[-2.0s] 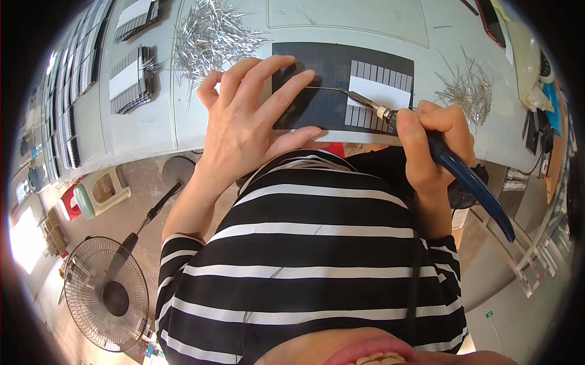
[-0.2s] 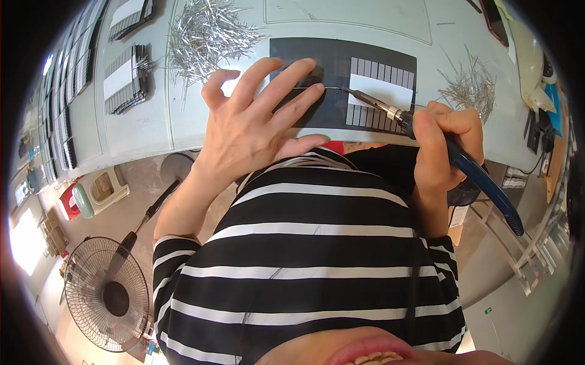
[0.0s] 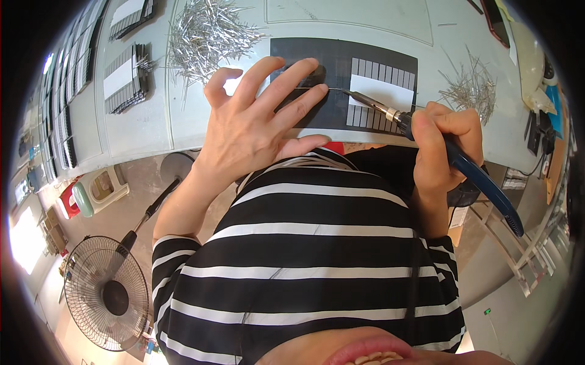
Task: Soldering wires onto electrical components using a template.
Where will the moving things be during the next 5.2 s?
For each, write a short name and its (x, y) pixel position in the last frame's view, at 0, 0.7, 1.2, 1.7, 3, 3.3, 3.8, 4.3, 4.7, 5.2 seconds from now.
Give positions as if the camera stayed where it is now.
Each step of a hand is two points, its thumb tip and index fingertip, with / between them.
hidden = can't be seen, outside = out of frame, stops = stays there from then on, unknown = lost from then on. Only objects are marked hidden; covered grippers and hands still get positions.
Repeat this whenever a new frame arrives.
blue-handled soldering iron: (433, 139) (428, 136) (433, 130) (436, 139) (460, 108) (455, 117) (455, 119) (457, 126) (456, 127) (455, 117)
gray striped cell panel with white band: (381, 96) (381, 96) (381, 96) (381, 96) (378, 119) (376, 117) (371, 120) outside outside outside
left hand: (324, 135)/(315, 93) (322, 137)/(324, 90) (325, 137)/(320, 91) (326, 136)/(318, 88) (356, 141)/(391, 82) (354, 144)/(386, 84) (331, 135)/(392, 97) outside outside outside
right hand: (413, 112)/(434, 129) (407, 112)/(427, 127) (404, 104)/(427, 124) (414, 111)/(436, 129) (460, 107)/(472, 108) (453, 104)/(464, 106) (455, 111)/(465, 113) (459, 123)/(467, 124) (454, 124)/(465, 123) (447, 117)/(467, 110)

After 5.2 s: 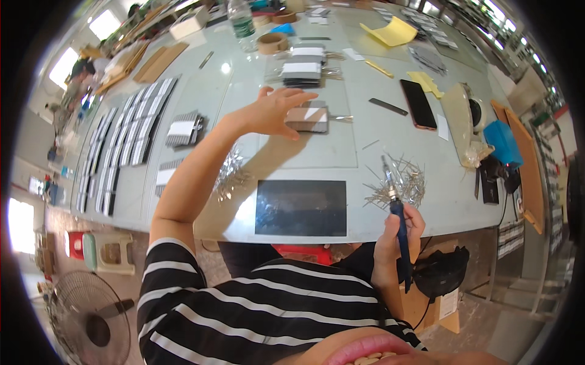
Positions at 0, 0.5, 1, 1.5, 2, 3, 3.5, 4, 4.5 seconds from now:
blue-handled soldering iron: (398, 214) (425, 220) (427, 206) (422, 209) (426, 218) (424, 218) (419, 210) (390, 184) (378, 195)
gray striped cell panel with white band: (166, 176) (166, 176) (175, 168) (218, 172) (169, 170) (170, 173) (159, 152) (305, 196) (306, 197)
left hand: (290, 138)/(314, 95) (174, 198)/(185, 149) (164, 190)/(173, 146) (209, 190)/(223, 142) (174, 187)/(178, 147) (169, 190)/(172, 152) (155, 168)/(161, 131) (291, 218)/(319, 195) (302, 219)/(320, 197)
right hand: (390, 215)/(408, 204) (424, 201)/(431, 189) (403, 200)/(416, 194) (397, 202)/(410, 196) (407, 201)/(419, 196) (408, 204)/(416, 199) (394, 204)/(405, 201) (373, 180)/(383, 173) (356, 193)/(366, 186)

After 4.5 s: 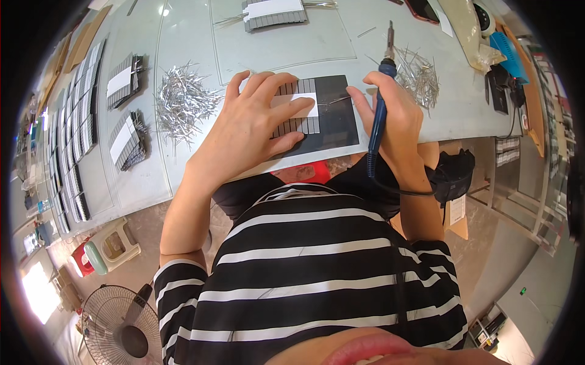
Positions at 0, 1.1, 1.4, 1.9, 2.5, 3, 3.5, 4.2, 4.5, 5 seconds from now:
blue-handled soldering iron: (383, 91) (379, 91) (381, 92) (386, 94) (370, 100) (391, 100) (365, 114) (389, 106) (372, 101) (378, 104)
gray striped cell panel with white band: (294, 107) (283, 99) (277, 102) (288, 103) (292, 111) (294, 114) (292, 106) (304, 105) (293, 113) (293, 115)
thin silver ribbon wire: (335, 100) hidden hidden (357, 95) (335, 106) (339, 104) (342, 102) (345, 99) (332, 104) (333, 105)
left hand: (293, 135)/(309, 103) (341, 131)/(335, 95) (350, 126)/(344, 93) (336, 139)/(331, 103) (297, 149)/(287, 78) (307, 144)/(310, 103) (295, 139)/(307, 108) (307, 133)/(321, 101) (308, 140)/(313, 110) (308, 145)/(311, 116)
right hand: (353, 92)/(366, 82) (360, 87)/(366, 79) (360, 90)/(367, 80) (368, 89)/(374, 79) (344, 99)/(354, 91) (357, 99)/(368, 91) (340, 108)/(346, 101) (353, 100)/(362, 90) (341, 102)/(352, 89) (344, 102)/(355, 94)

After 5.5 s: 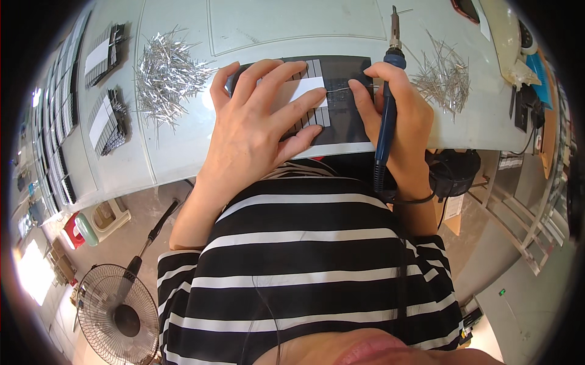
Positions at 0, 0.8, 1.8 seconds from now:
blue-handled soldering iron: (391, 90) (382, 89) (432, 102)
thin silver ribbon wire: (345, 89) (342, 89) (363, 88)
right hand: (354, 82)/(369, 71) (350, 88)/(362, 74) (441, 113)/(441, 75)

